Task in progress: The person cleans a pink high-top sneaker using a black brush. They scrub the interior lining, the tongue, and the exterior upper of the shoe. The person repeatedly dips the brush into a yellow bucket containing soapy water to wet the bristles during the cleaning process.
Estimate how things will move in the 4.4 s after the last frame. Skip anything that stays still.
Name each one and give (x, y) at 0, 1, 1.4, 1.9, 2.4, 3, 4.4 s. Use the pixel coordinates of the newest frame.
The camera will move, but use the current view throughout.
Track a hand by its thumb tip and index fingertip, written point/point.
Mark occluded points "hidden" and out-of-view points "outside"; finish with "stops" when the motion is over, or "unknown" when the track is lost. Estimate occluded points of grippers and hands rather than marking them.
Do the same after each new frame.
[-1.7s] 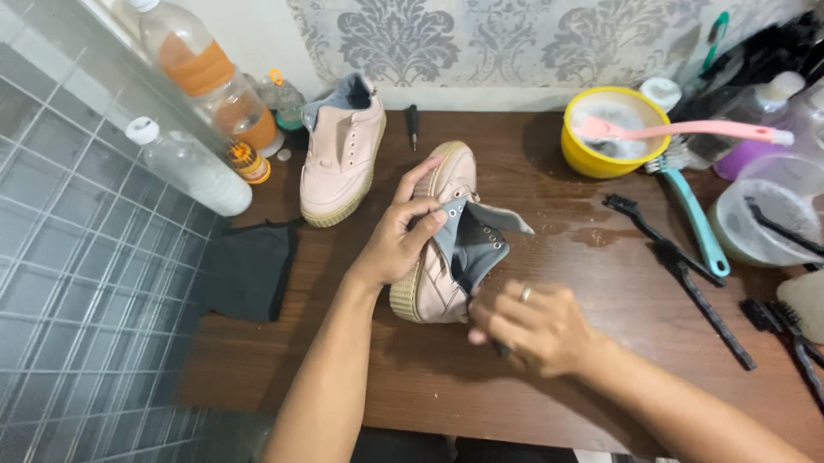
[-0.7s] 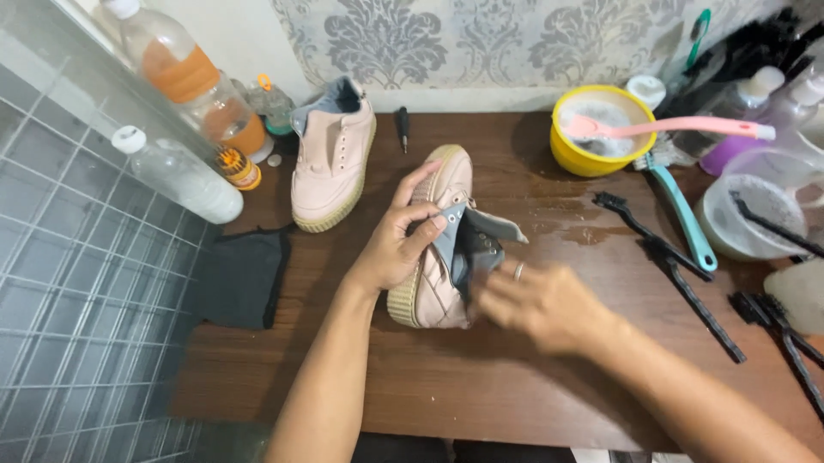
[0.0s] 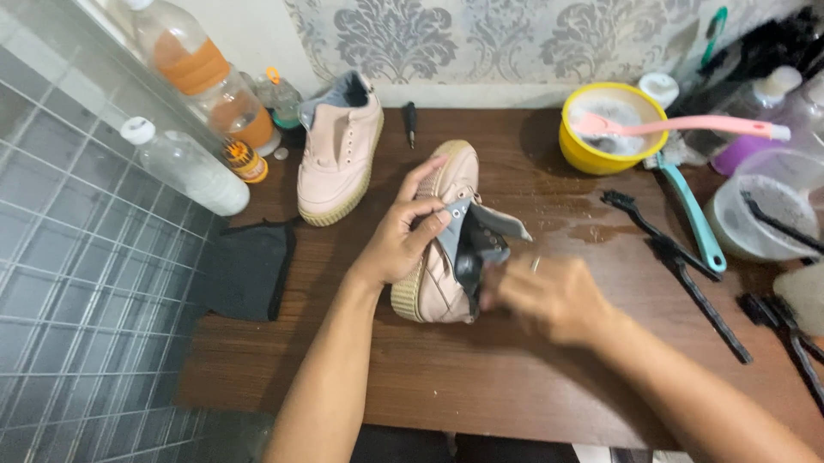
pink high-top sneaker: (445, 237) (448, 238) (445, 236) (442, 233) (445, 234) (443, 234) (420, 228)
black long-handled brush: (471, 273) (474, 299) (481, 270) (474, 310) (472, 287) (474, 299) (625, 292)
left hand: (450, 217)/(453, 228) (448, 216)/(448, 226) (448, 217)/(448, 227) (444, 214)/(442, 226) (447, 213)/(447, 224) (443, 214)/(441, 226) (398, 191)/(418, 198)
right hand: (500, 302)/(490, 292) (491, 328)/(466, 310) (503, 289)/(490, 275) (497, 346)/(468, 325) (490, 313)/(476, 305) (495, 337)/(466, 318) (696, 311)/(648, 292)

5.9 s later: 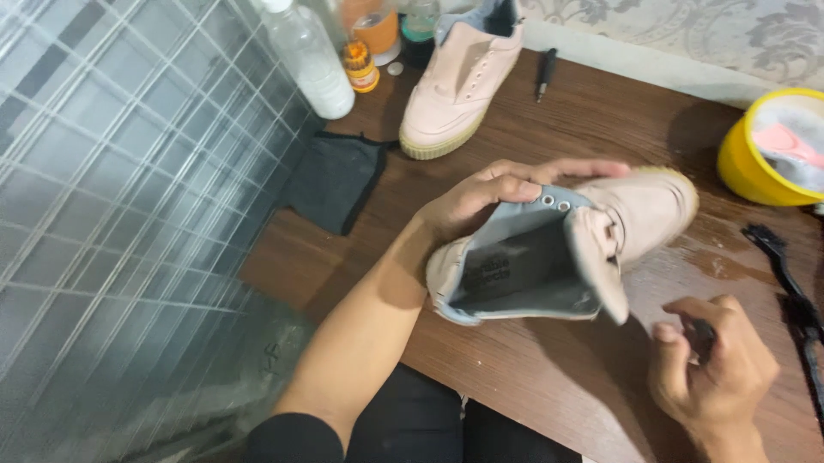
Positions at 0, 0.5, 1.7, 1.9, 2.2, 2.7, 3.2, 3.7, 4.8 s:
pink high-top sneaker: (564, 244) (610, 266) (614, 261) (614, 261) (610, 259) (609, 259) (585, 217) (584, 238) (583, 235)
black long-handled brush: (697, 334) (761, 313) (721, 301) (718, 298) (719, 289) (703, 300) outside outside outside
left hand: (543, 189)/(612, 193) (617, 230)/(589, 259) (630, 284)/(628, 248) (604, 274)/(628, 250) (586, 258)/(632, 241) (611, 287)/(622, 165) (557, 236)/(617, 149) (565, 246)/(643, 189) (564, 239)/(637, 182)
right hand: (673, 320)/(674, 308) (721, 279)/(719, 297) (675, 286)/(691, 265) (680, 284)/(691, 269) (682, 283)/(693, 267) (681, 282)/(677, 272) outside outside outside

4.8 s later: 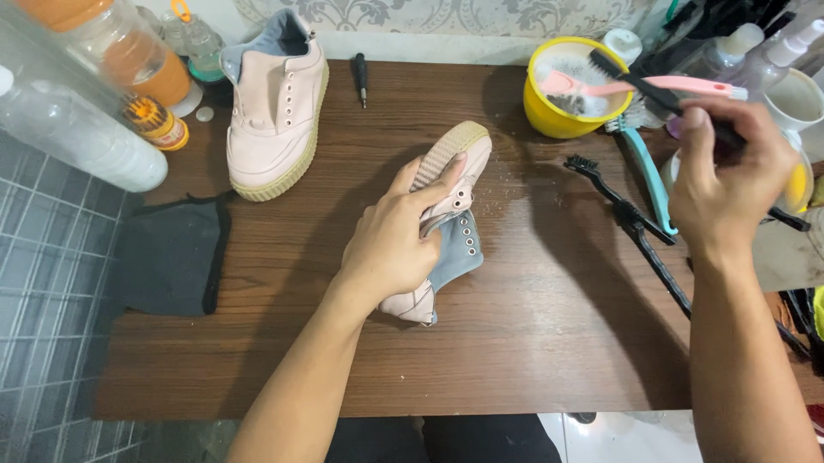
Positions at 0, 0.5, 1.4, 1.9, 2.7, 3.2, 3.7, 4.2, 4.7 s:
pink high-top sneaker: (440, 223) (430, 222) (419, 225) stops
black long-handled brush: (664, 99) (635, 152) (483, 205) (490, 205) (522, 187) (496, 212) (484, 218) (489, 227) (496, 211)
left hand: (425, 233)/(465, 160) (429, 234)/(449, 156) (414, 239)/(444, 163) (413, 235)/(445, 165) (417, 238)/(446, 167) (419, 240)/(446, 166) (417, 235)/(446, 167) (411, 234)/(441, 153) (412, 243)/(439, 157)
right hand: (700, 105)/(688, 108) (639, 163)/(636, 142) (501, 188)/(488, 193) (504, 193)/(497, 195) (548, 164)/(533, 173) (508, 200)/(502, 200) (497, 207)/(487, 211) (479, 227)/(479, 226) (516, 200)/(502, 204)

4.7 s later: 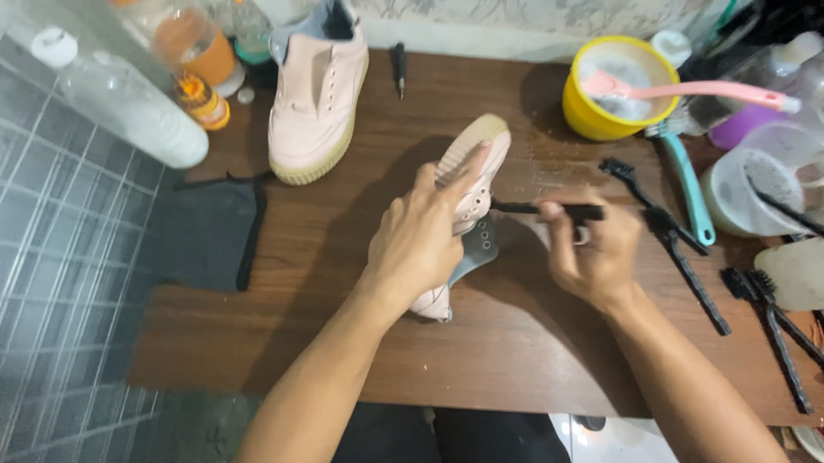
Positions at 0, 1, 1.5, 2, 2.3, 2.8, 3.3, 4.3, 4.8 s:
black long-handled brush: (533, 208) (556, 182) (556, 188) (562, 181) (552, 184) (548, 184) (549, 182) (537, 189) (522, 205)
right hand: (555, 199)/(540, 202) (581, 162)/(566, 169) (585, 167)/(566, 176) (588, 160)/(571, 168) (571, 162)/(556, 172) (570, 164)/(555, 171) (574, 157)/(556, 166) (550, 167)/(539, 179) (540, 176)/(534, 186)

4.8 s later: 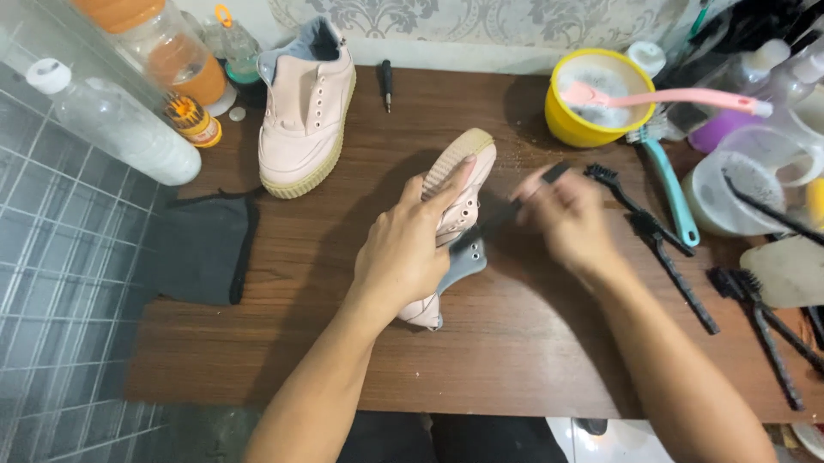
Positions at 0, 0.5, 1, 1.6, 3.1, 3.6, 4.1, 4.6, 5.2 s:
black long-handled brush: (507, 211) (493, 229) (506, 217) (533, 197) (497, 219) (496, 218) (500, 214) (502, 209) (494, 221)
left hand: (438, 242)/(467, 165) (431, 245)/(466, 164) (431, 245)/(468, 166) (433, 242)/(464, 163) (419, 247)/(460, 183) (413, 255)/(472, 183) stops
right hand: (523, 182)/(518, 192) (511, 194)/(506, 206) (522, 192)/(515, 198) (557, 175)/(549, 177) (520, 187)/(506, 201) (513, 183)/(502, 201) (511, 179)/(508, 196) (522, 171)/(512, 188) (509, 188)/(502, 202)

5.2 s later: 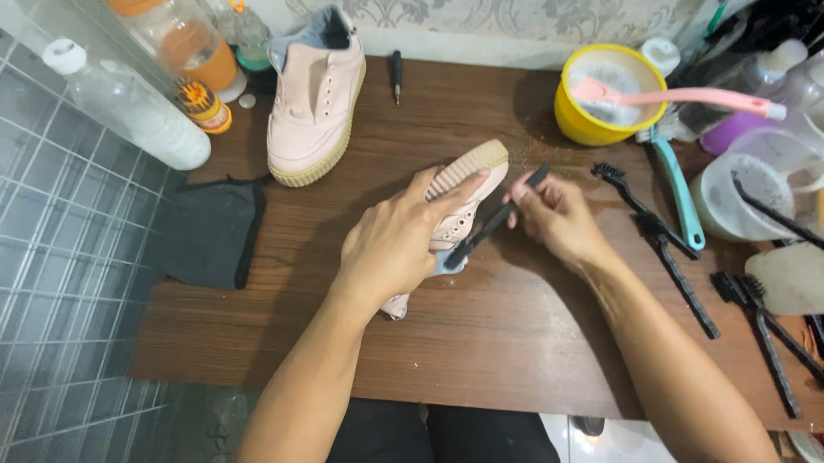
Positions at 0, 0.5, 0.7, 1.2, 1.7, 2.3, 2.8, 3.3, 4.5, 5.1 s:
black long-handled brush: (498, 216) (498, 215) (514, 191) (515, 195) (499, 210) (514, 190) (489, 214) (463, 240) (479, 201) (491, 192)
left hand: (415, 248)/(480, 180) (414, 246)/(482, 175) (414, 247)/(479, 174) (413, 247)/(478, 175) (412, 243)/(479, 174) (416, 246)/(478, 176) (410, 244)/(476, 173) (412, 240)/(472, 166) (410, 228)/(452, 153) (411, 228)/(451, 152)
right hand: (516, 183)/(508, 197) (511, 181)/(504, 204) (533, 160)/(522, 175) (534, 164)/(523, 176) (511, 179)/(505, 193) (533, 165)/(520, 177) (497, 187)/(493, 201) (472, 214)/(467, 220) (495, 181)/(487, 184) (500, 175)/(490, 178)

